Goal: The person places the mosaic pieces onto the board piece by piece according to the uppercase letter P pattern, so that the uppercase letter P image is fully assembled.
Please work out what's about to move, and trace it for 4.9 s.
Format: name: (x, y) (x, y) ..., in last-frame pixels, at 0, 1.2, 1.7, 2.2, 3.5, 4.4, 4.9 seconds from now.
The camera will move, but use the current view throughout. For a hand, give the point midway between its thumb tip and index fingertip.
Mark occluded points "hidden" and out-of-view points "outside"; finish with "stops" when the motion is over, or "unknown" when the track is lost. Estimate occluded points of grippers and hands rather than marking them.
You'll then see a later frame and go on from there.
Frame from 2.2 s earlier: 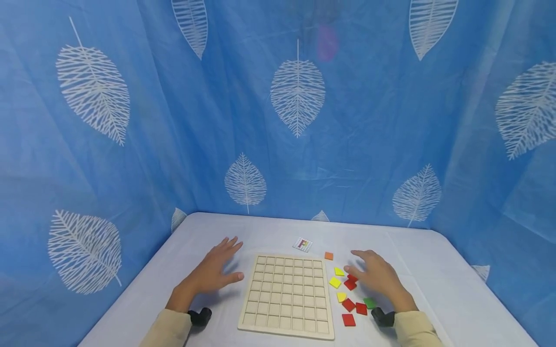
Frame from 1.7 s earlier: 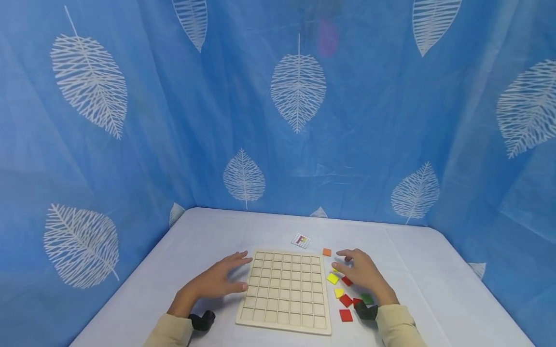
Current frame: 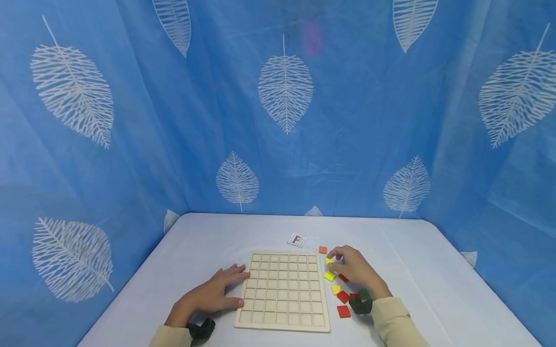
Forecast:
yellow square tile: (330, 260) (296, 255) (292, 259) (292, 264) stops
right hand: (330, 265) (296, 259) (292, 263) (292, 267) (291, 269) (295, 255) (322, 232)

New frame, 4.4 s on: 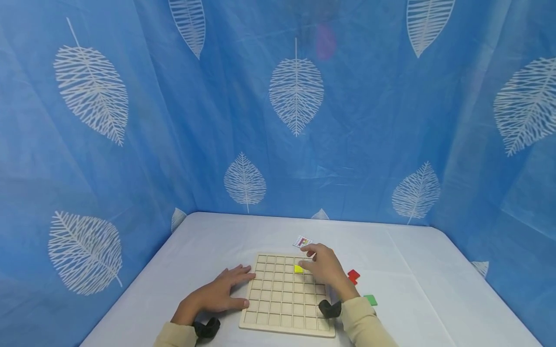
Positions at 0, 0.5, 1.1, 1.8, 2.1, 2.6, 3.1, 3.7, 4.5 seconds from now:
orange square tile: (329, 253) (329, 253) (329, 253) (328, 253) (328, 254) (328, 254) (328, 253) (322, 240) (306, 238)
right hand: (302, 257) (329, 235) (332, 245) (330, 254) (331, 255) (331, 255) (331, 255) (324, 242) (307, 241)

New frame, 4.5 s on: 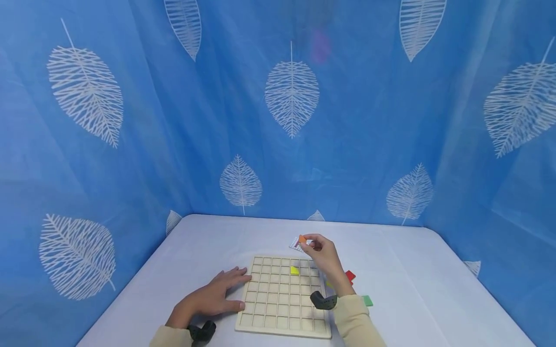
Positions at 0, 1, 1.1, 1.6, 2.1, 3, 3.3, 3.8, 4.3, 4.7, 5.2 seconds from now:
orange square tile: (302, 239) (288, 260) (288, 262) (286, 267) stops
right hand: (304, 242) (289, 264) (289, 265) (287, 269) (286, 272) (286, 272) (287, 269) (290, 262) (308, 251) (328, 242) (347, 245)

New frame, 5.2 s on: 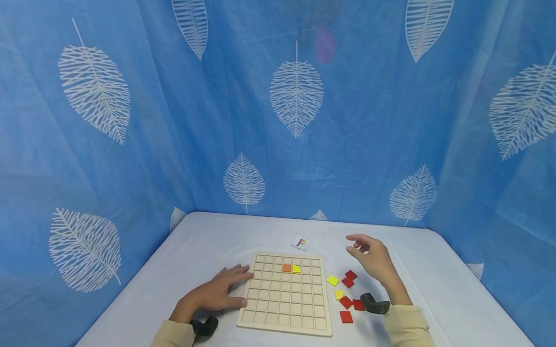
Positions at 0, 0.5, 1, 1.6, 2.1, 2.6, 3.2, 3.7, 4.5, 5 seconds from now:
red square tile: (351, 275) (351, 275) (351, 275) (351, 275) (351, 275) (350, 274) (350, 270) (343, 252) (309, 243) (295, 243)
right hand: (349, 245) (357, 256) (356, 269) (354, 276) (354, 278) (354, 278) (353, 273) (347, 257) (312, 246) (297, 247)

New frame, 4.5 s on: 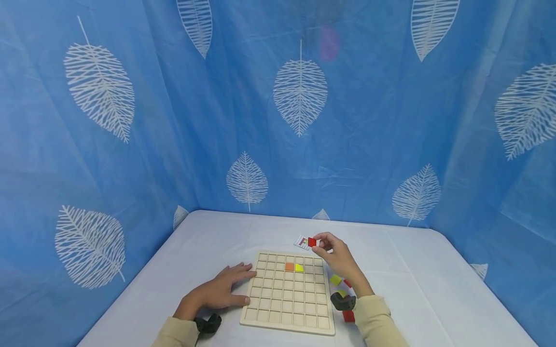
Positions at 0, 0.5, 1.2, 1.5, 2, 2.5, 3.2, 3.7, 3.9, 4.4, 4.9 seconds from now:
red square tile: (312, 242) (298, 242) (284, 253) (282, 258) (281, 261) (281, 265) stops
right hand: (315, 246) (300, 246) (286, 256) (284, 261) (283, 264) (283, 268) (282, 268) (281, 268) (280, 267) (283, 266) (289, 262)

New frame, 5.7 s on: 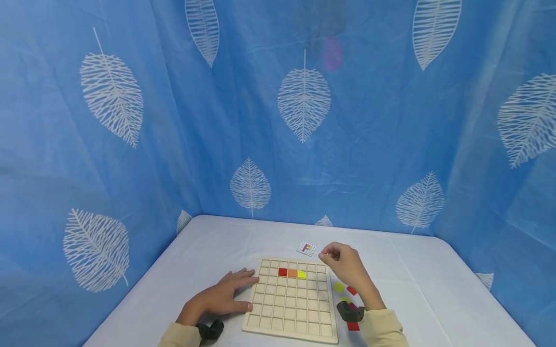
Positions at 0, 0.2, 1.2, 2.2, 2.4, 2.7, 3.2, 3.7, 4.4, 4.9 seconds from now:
right hand: (323, 258) (331, 257) (358, 265) (355, 288) (356, 291) (355, 292) (355, 293) (355, 293) (356, 293) (355, 285)

